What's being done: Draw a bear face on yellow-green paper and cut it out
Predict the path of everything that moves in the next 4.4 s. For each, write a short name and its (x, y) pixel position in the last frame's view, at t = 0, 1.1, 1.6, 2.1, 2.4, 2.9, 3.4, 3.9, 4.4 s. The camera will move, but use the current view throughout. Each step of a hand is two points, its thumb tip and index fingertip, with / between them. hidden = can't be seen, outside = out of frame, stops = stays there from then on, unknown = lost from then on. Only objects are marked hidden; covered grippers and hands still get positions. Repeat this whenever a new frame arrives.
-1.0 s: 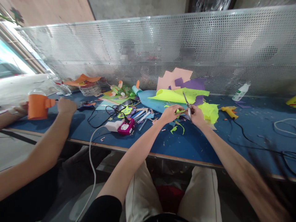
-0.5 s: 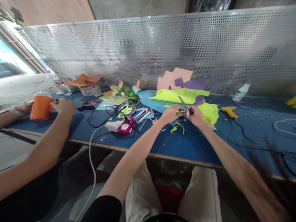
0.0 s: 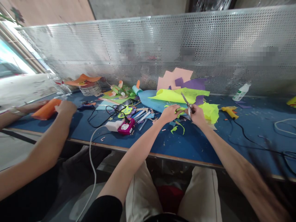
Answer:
small yellow-green paper piece: (181, 110) (176, 104) (175, 101) (176, 104) (176, 103) (175, 102) (176, 104) stops
left hand: (183, 111)/(180, 111) (179, 102)/(177, 103) (178, 100)/(176, 100) (180, 101)/(177, 105) (180, 101)/(177, 104) (179, 101)/(178, 104) (181, 103)/(180, 108) stops
right hand: (185, 111)/(189, 112) (184, 110)/(185, 112) (181, 113)/(184, 113) (181, 114)/(184, 118) (181, 114)/(185, 117) (181, 115)/(185, 118) (183, 116)/(186, 120) stops

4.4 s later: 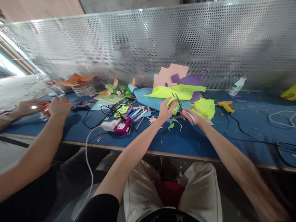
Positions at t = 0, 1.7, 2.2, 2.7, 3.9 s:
metal scissors: (182, 108) hidden (182, 108) (191, 101) (182, 108)
small yellow-green paper piece: (173, 102) (172, 104) (172, 103) (176, 109) (171, 101)
left hand: (177, 101)/(176, 104) (177, 103)/(173, 109) (177, 102)/(173, 108) (180, 113)/(176, 116) (175, 101)/(174, 107)

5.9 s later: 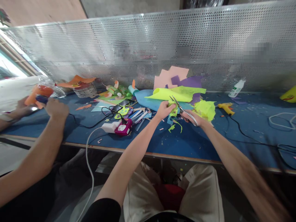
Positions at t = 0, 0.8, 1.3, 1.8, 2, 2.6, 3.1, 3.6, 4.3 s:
left hand: (176, 105)/(173, 110) (178, 102)/(168, 107) (177, 103)/(170, 108) (177, 102)/(168, 107) (178, 104)/(167, 107) (179, 104)/(173, 104) (175, 100)/(174, 105) (176, 101)/(174, 106) (179, 104)/(173, 108)

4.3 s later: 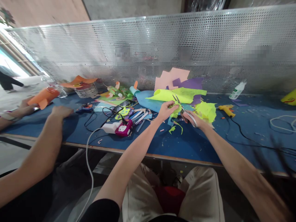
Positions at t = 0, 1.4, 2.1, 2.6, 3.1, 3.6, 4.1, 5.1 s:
metal scissors: (183, 110) (183, 110) (183, 110) (189, 106) (194, 101) (195, 100) (201, 100) (181, 110)
small yellow-green paper piece: (176, 108) (176, 109) (176, 109) (177, 109) (178, 112) (178, 109) (180, 104) (168, 102)
left hand: (180, 105)/(173, 110) (177, 104)/(174, 109) (178, 105)/(176, 109) (179, 104)/(177, 109) (183, 116)/(180, 103) (182, 112)/(179, 102) (186, 113)/(181, 113) (174, 101)/(172, 109)
right hand: (182, 114)/(185, 119) (181, 114)/(183, 119) (182, 115)/(184, 120) (183, 108)/(188, 114) (181, 110)/(186, 105) (184, 109)/(188, 105) (186, 105)/(191, 104) (179, 115)/(181, 118)

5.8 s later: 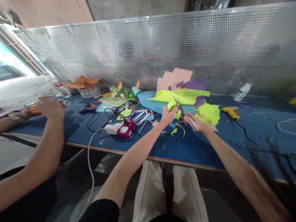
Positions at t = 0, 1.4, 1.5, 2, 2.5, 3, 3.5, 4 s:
metal scissors: (184, 112) (201, 101) (202, 101) (201, 101) (185, 112) (185, 114) stops
small yellow-green paper piece: (172, 104) (176, 106) (177, 107) (182, 107) (168, 96) (173, 103) stops
left hand: (178, 106)/(176, 112) (182, 110)/(178, 115) (183, 112)/(178, 115) (183, 113)/(177, 117) (173, 100)/(170, 108) (175, 107)/(173, 113) stops
right hand: (182, 118)/(185, 120) (187, 107)/(189, 110) (187, 107)/(189, 109) (186, 108)/(193, 109) (180, 116)/(186, 118) (183, 117)/(185, 122) stops

